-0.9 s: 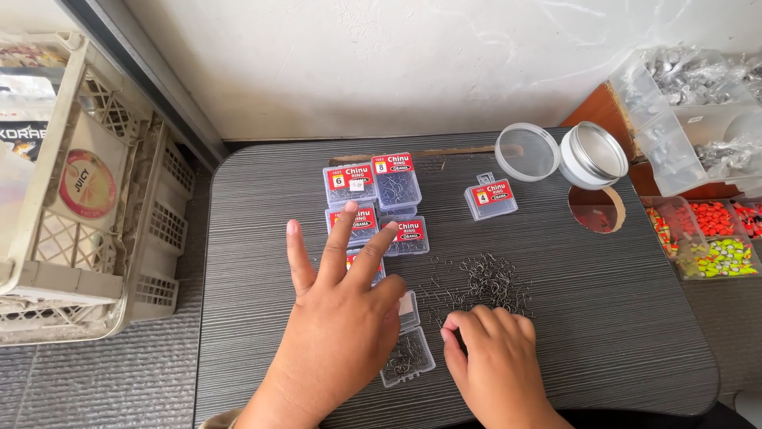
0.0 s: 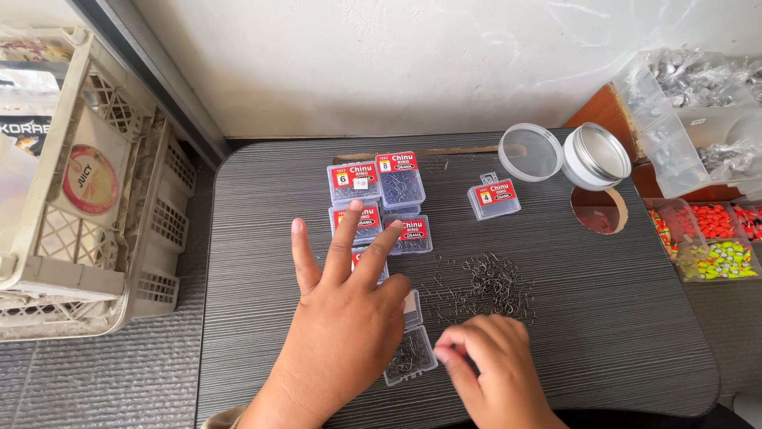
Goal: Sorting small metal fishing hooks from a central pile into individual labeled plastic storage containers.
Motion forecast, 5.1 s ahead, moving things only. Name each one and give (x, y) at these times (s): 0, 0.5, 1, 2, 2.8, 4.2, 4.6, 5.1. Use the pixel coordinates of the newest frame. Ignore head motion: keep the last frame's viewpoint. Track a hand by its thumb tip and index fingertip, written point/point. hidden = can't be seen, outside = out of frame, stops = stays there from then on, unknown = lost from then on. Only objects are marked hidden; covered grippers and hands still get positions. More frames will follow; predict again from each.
left hand: (391, 302)/(389, 306) (398, 304)/(392, 304) (402, 306)/(395, 303) (406, 304)/(395, 307) (405, 304)/(397, 309) (428, 333)/(428, 332) (424, 340)/(423, 344) (412, 301)/(401, 306)
right hand: (438, 350)/(442, 352) (476, 344)/(476, 339) (453, 365)/(451, 355) (443, 363)/(441, 355) (468, 341)/(467, 343) (467, 341)/(466, 342) (460, 349)/(462, 349) (471, 292)/(468, 284)

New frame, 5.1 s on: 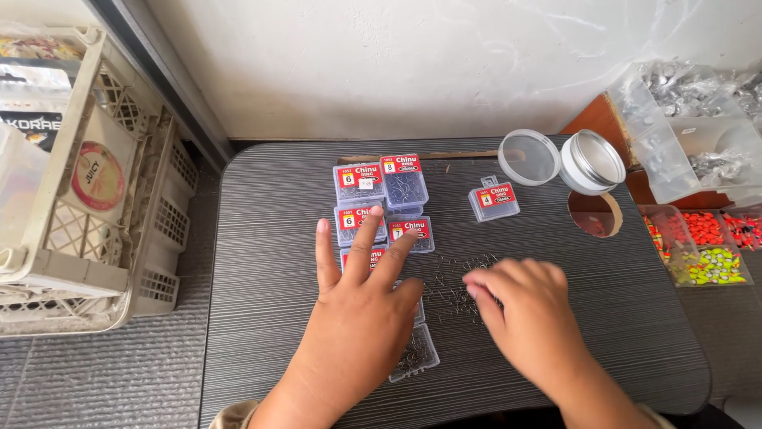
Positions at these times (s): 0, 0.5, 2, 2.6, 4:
small metal fishing hook: hidden (437, 257) (436, 272) (439, 266) (450, 296)
left hand: (414, 298)/(404, 303) (412, 299)/(409, 295) (423, 286)/(426, 274) (431, 334)/(415, 348) (456, 285)/(442, 286)
right hand: (471, 291)/(468, 284) (438, 260)/(439, 255) (438, 267)/(443, 268) (446, 266)/(441, 263) (450, 297)/(451, 300)

